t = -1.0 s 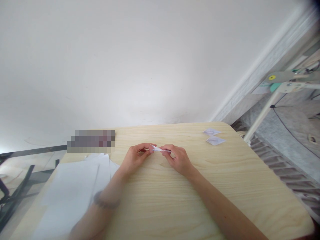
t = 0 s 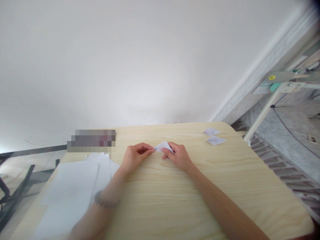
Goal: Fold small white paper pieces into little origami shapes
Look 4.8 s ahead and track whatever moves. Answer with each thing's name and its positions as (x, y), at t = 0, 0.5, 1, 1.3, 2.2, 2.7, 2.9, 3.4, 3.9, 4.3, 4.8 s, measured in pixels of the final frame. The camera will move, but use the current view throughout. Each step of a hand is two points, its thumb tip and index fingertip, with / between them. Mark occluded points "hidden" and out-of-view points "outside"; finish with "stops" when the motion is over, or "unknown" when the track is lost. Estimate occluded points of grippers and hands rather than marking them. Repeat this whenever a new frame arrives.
small folded white paper: (163, 147) (163, 148) (160, 146) (157, 144) (158, 145) (157, 147) (155, 148) (153, 150) (157, 147) (159, 143) (159, 147)
left hand: (153, 150)/(153, 150) (155, 151)/(156, 151) (153, 150)/(153, 150) (151, 148)/(150, 149) (153, 151)/(154, 155) (156, 154)/(156, 158) (156, 153)/(154, 161) (157, 153)/(154, 160) (154, 151)/(157, 159) (153, 149)/(157, 155) (155, 152)/(154, 163)

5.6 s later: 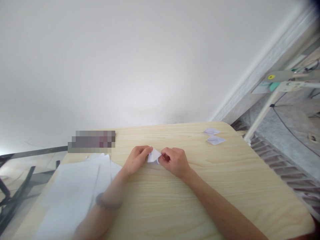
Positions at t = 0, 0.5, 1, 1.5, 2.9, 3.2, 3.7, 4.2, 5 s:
small folded white paper: (154, 156) (154, 157) (155, 157) (155, 159) (156, 147) (159, 145) (159, 150) (159, 150) (159, 147)
left hand: (153, 147)/(152, 158) (152, 148)/(151, 157) (153, 150)/(155, 159) (154, 150)/(156, 153) (159, 155)/(159, 151) (158, 155)/(155, 142) (157, 157)/(159, 148) (157, 156)/(160, 149) (153, 148)/(155, 146)
right hand: (162, 156)/(163, 159) (165, 156)/(157, 154) (161, 152)/(162, 159) (161, 154)/(162, 160) (164, 147)/(163, 154) (165, 146)/(166, 154) (163, 154)/(160, 146) (164, 151)/(161, 151) (167, 148)/(164, 147)

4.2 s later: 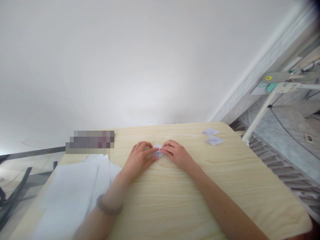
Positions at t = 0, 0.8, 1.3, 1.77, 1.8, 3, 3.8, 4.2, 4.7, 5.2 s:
small folded white paper: (158, 151) (158, 147) (159, 148) (159, 150) (158, 150) (156, 156) (157, 156) (155, 159) (158, 151) (156, 153)
left hand: (156, 156)/(159, 149) (152, 149)/(154, 146) (156, 152)/(156, 148) (156, 152)/(155, 147) (157, 152)/(155, 145) (156, 150)/(157, 148) (157, 155)/(158, 152) (156, 151)/(158, 153) stops
right hand: (164, 152)/(160, 152) (167, 148)/(163, 147) (166, 148)/(165, 148) (165, 149)/(165, 149) (165, 149)/(164, 150) (162, 152)/(163, 154) (162, 152)/(161, 158) (161, 154)/(161, 160) (165, 148)/(164, 154) (162, 151)/(163, 155)

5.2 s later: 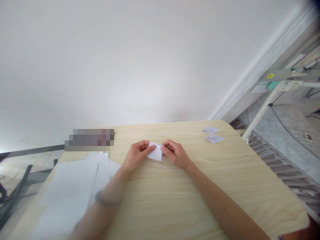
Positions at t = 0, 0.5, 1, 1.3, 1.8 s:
small folded white paper: (155, 151) (155, 145) (158, 146) (156, 150) (157, 145)
right hand: (162, 149)/(162, 153) (163, 149)/(163, 154) (161, 153)/(163, 160) (160, 156)/(163, 162) (160, 154)/(161, 160)

